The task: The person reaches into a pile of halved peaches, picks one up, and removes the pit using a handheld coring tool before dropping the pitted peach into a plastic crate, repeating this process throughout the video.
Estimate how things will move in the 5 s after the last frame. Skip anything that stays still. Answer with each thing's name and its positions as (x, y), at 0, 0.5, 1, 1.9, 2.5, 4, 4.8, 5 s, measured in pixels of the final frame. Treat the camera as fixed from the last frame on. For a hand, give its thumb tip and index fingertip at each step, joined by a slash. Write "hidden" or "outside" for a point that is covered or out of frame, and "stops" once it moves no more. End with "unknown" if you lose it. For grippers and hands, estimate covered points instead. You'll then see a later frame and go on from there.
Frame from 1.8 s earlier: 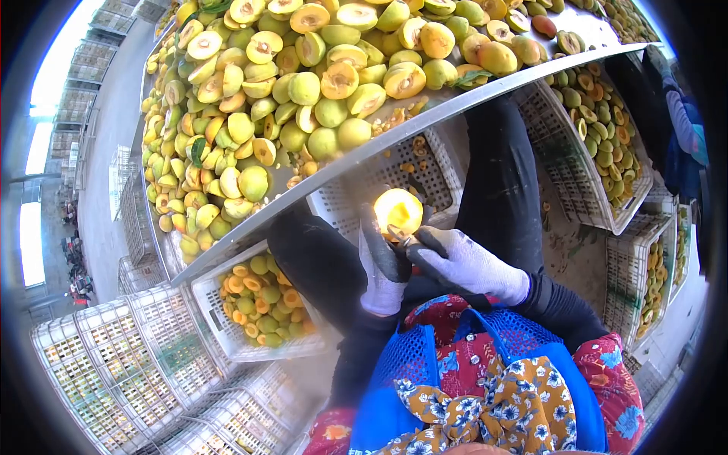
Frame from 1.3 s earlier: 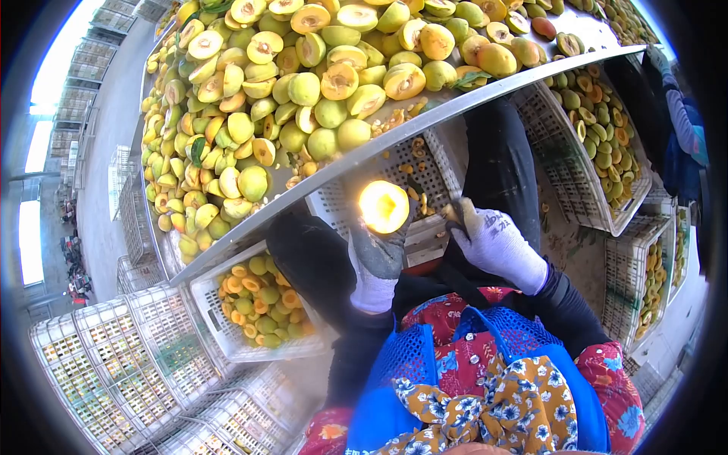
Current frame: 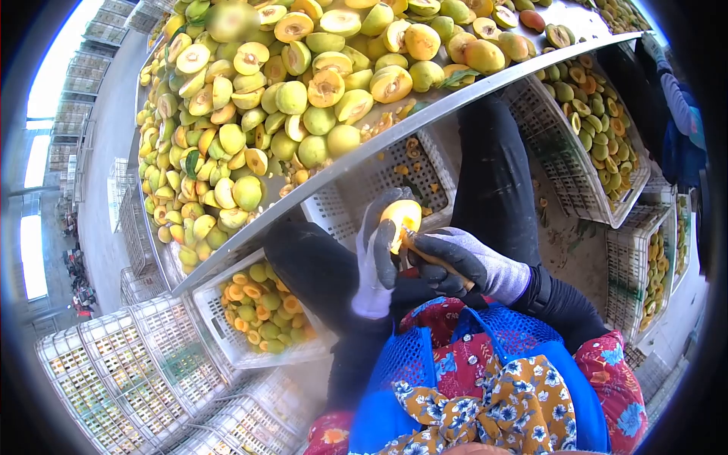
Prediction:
wooden-handled coring tool: (430, 257) (406, 258) (407, 296) (386, 346) (386, 277) (363, 236) (399, 233) (402, 233)
large orange peach half: (400, 222) (394, 239) (381, 270) (286, 277) (197, 202) (188, 213) stops
yellow-green peach half: hidden hidden hidden hidden hidden (340, 227) (377, 217) (389, 222)
left hand: (382, 219)/(394, 200) (358, 229)/(393, 217) (321, 276)/(361, 232) (228, 290)/(257, 248) (175, 215)/(179, 213) (285, 211)/(338, 199) (350, 194)/(367, 204) (370, 199)/(375, 196)
right hand: (417, 239)/(412, 266) (410, 270)/(410, 279) (413, 331)/(409, 302) (403, 364)/(387, 336) (397, 299)/(397, 276) (374, 268)/(384, 236) (394, 248)/(403, 253) (406, 254)/(421, 239)

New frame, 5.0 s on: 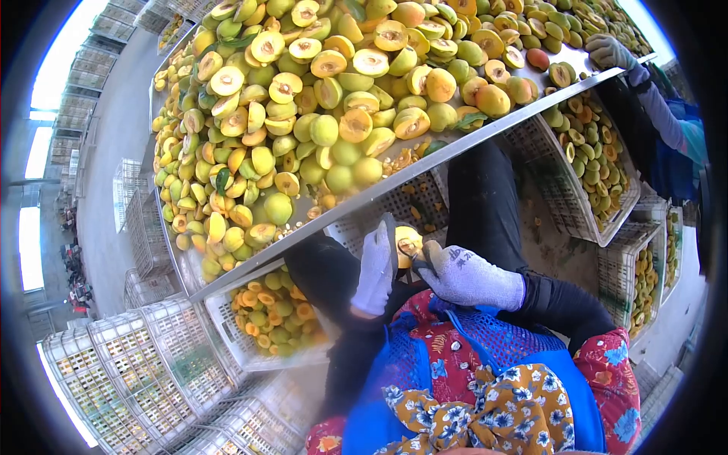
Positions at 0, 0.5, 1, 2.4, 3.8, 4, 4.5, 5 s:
wooden-handled coring tool: (419, 255) (422, 252) (418, 253) (438, 274) (404, 247) (408, 253) (419, 262) (436, 272)
round green peach half: (278, 208) (278, 208) (278, 208) (278, 208) (382, 239) (389, 245) (406, 246) (419, 248)
left hand: (394, 227)/(395, 223) (365, 226)/(393, 219) (402, 234)/(400, 217) (404, 237)/(411, 228) (365, 239)/(360, 218) (376, 235)/(382, 223) (389, 241)/(396, 231) (399, 238)/(417, 234)
right hand: (422, 272)/(433, 260) (425, 275)/(437, 257) (419, 277)/(430, 254) (432, 261)/(437, 285) (410, 274)/(418, 248) (413, 276)/(421, 251) (419, 276)/(419, 283) (430, 256)/(437, 279)

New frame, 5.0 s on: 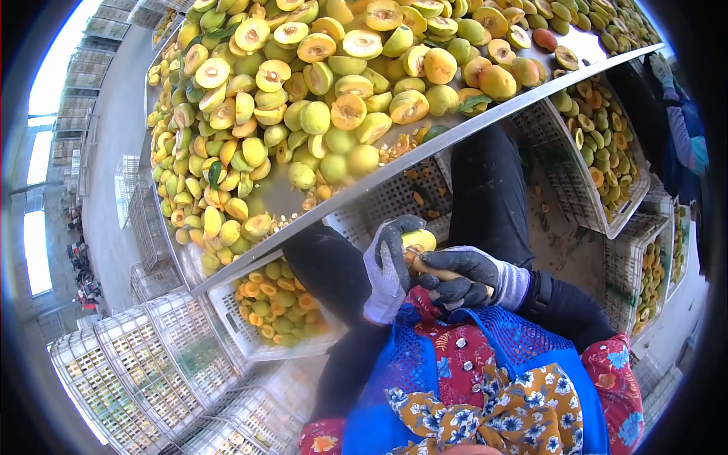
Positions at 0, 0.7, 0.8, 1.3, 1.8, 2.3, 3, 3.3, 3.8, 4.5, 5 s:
wooden-handled coring tool: (435, 271) (427, 264) (418, 255) (428, 241) (432, 236) (426, 269) (421, 217) (408, 238) (413, 251) (425, 260) (424, 239)
round green peach half: (417, 242) (415, 234) (411, 231) (269, 278) hidden hidden hidden hidden hidden hidden hidden
small green peach half: (301, 175) (301, 175) (301, 175) (301, 175) (295, 195) (387, 226) (372, 225) (390, 232) (400, 238) (404, 242) hidden
left hand: (394, 234)/(414, 229) (384, 219)/(410, 216) (377, 218)/(403, 213) (284, 266)/(257, 261) (303, 191)/(293, 177) (411, 235)/(391, 205) (379, 225)/(373, 207) (379, 223)/(392, 213) (371, 225)/(396, 221) (379, 234)/(401, 221) (270, 231)/(252, 219)
right hand: (428, 253)/(435, 279) (421, 252)/(424, 277) (416, 259)/(418, 277) (424, 223)/(409, 236) (432, 216)/(410, 240) (416, 254)/(409, 278) (424, 219)/(422, 233) (411, 259)/(422, 241) (415, 265)/(422, 256) (425, 241)/(423, 270) (421, 221)/(413, 250)

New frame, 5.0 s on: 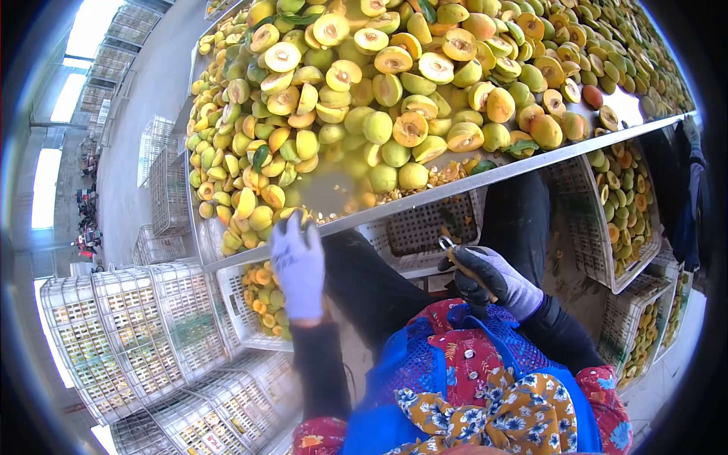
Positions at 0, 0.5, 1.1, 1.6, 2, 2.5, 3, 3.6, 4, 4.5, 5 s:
wooden-handled coring tool: (462, 264) (463, 261) (446, 261) (446, 263) (445, 268) (449, 273) (454, 276) (456, 288) (451, 279) (462, 297) (464, 298)
pale green peach half: (355, 163) (328, 186) (421, 248) (428, 250) (430, 253) (439, 255) (435, 258) (442, 264) (443, 263) (442, 264) (446, 258)
left hand: (313, 226)/(297, 211) (335, 191)/(326, 175) (395, 232)/(419, 225) (414, 242)/(422, 232) (412, 245)/(423, 235) (421, 248)/(433, 239) (423, 257)/(427, 242) (423, 257)/(435, 249) (425, 252)/(437, 247) (428, 257)/(436, 248) (428, 251)/(442, 241)
right hand: (463, 247)/(449, 272) (463, 263)/(455, 276) (447, 285)/(457, 269) (449, 281)/(450, 287) (443, 286)/(454, 276) (449, 292)/(455, 283) (453, 292)/(449, 301) (458, 280)/(455, 306) (448, 290)/(453, 289) (459, 285)/(465, 310) (461, 274)/(453, 299)

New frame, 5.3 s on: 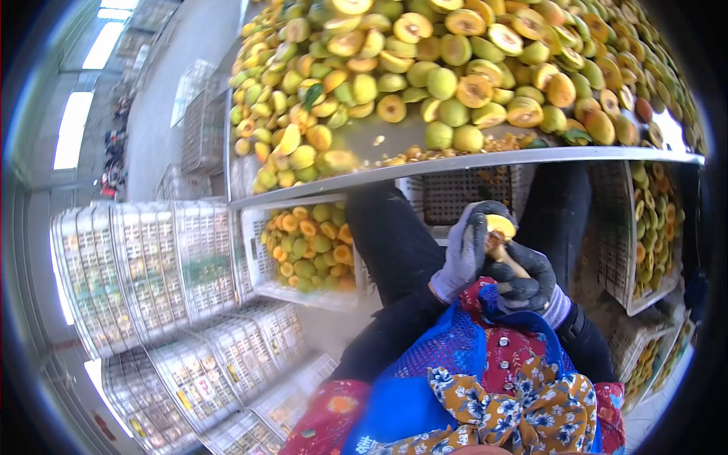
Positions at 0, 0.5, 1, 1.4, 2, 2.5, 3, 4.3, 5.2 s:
wooden-handled coring tool: (510, 263) (472, 265) (485, 240) (487, 228) (482, 234) (487, 238) (506, 265) (504, 218) (517, 257)
pale green peach half: (498, 227) (459, 226) hidden hidden hidden hidden hidden hidden hidden
yellow peach half: (338, 162) (338, 162) (338, 162) (376, 153) (468, 221) (478, 224) (494, 232) hidden hidden
yellow-green peach half: (441, 82) (441, 82) (441, 82) (441, 82) (441, 82) (441, 82) (441, 82) (457, 187) (497, 222)
left hand: (479, 217)/(499, 210) (444, 222)/(459, 209) (318, 193)/(297, 197) (378, 153)/(367, 142) (450, 196)/(472, 206) (463, 204)/(477, 210) (480, 213)/(499, 213) (442, 157)/(470, 165) (489, 204)/(509, 206)
right hand: (511, 239)/(500, 260) (481, 244)/(474, 270) (492, 220)/(468, 239) (489, 237)/(487, 237) (480, 255)/(493, 240) (488, 260)/(498, 253) (509, 248)/(491, 264) (502, 243)/(505, 227) (516, 234)/(518, 264)

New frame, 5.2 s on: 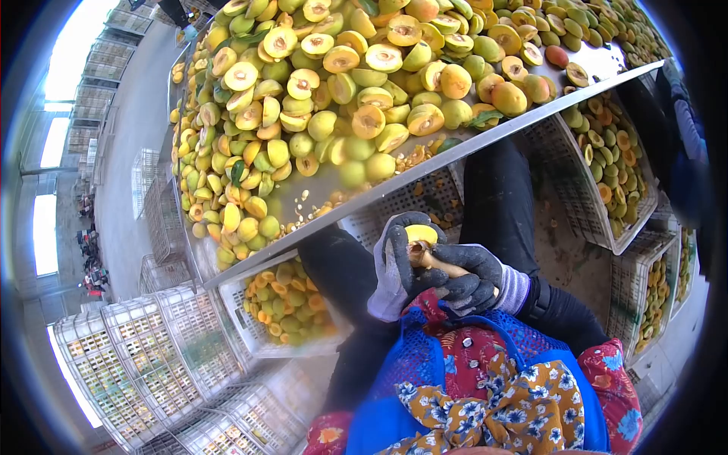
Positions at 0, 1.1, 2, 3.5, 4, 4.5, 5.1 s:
wooden-handled coring tool: (441, 266) (426, 252) (400, 251) (426, 326) (424, 295) (421, 264) (420, 260)
large orange peach half: (231, 218) (221, 222) (376, 255) (398, 296) (391, 376) (383, 249) (397, 262)
left hand: (395, 229)/(422, 221) (233, 213)/(210, 228) (335, 254)/(364, 224) (364, 330)/(385, 253) (332, 322)/(365, 254) (313, 254)/(371, 214) (356, 270)/(383, 233)
right hand: (436, 244)/(441, 274) (420, 230)/(419, 253) (407, 273)/(416, 252) (431, 354)/(437, 320) (432, 360)/(428, 332) (421, 300)/(442, 266) (423, 290)/(441, 265)

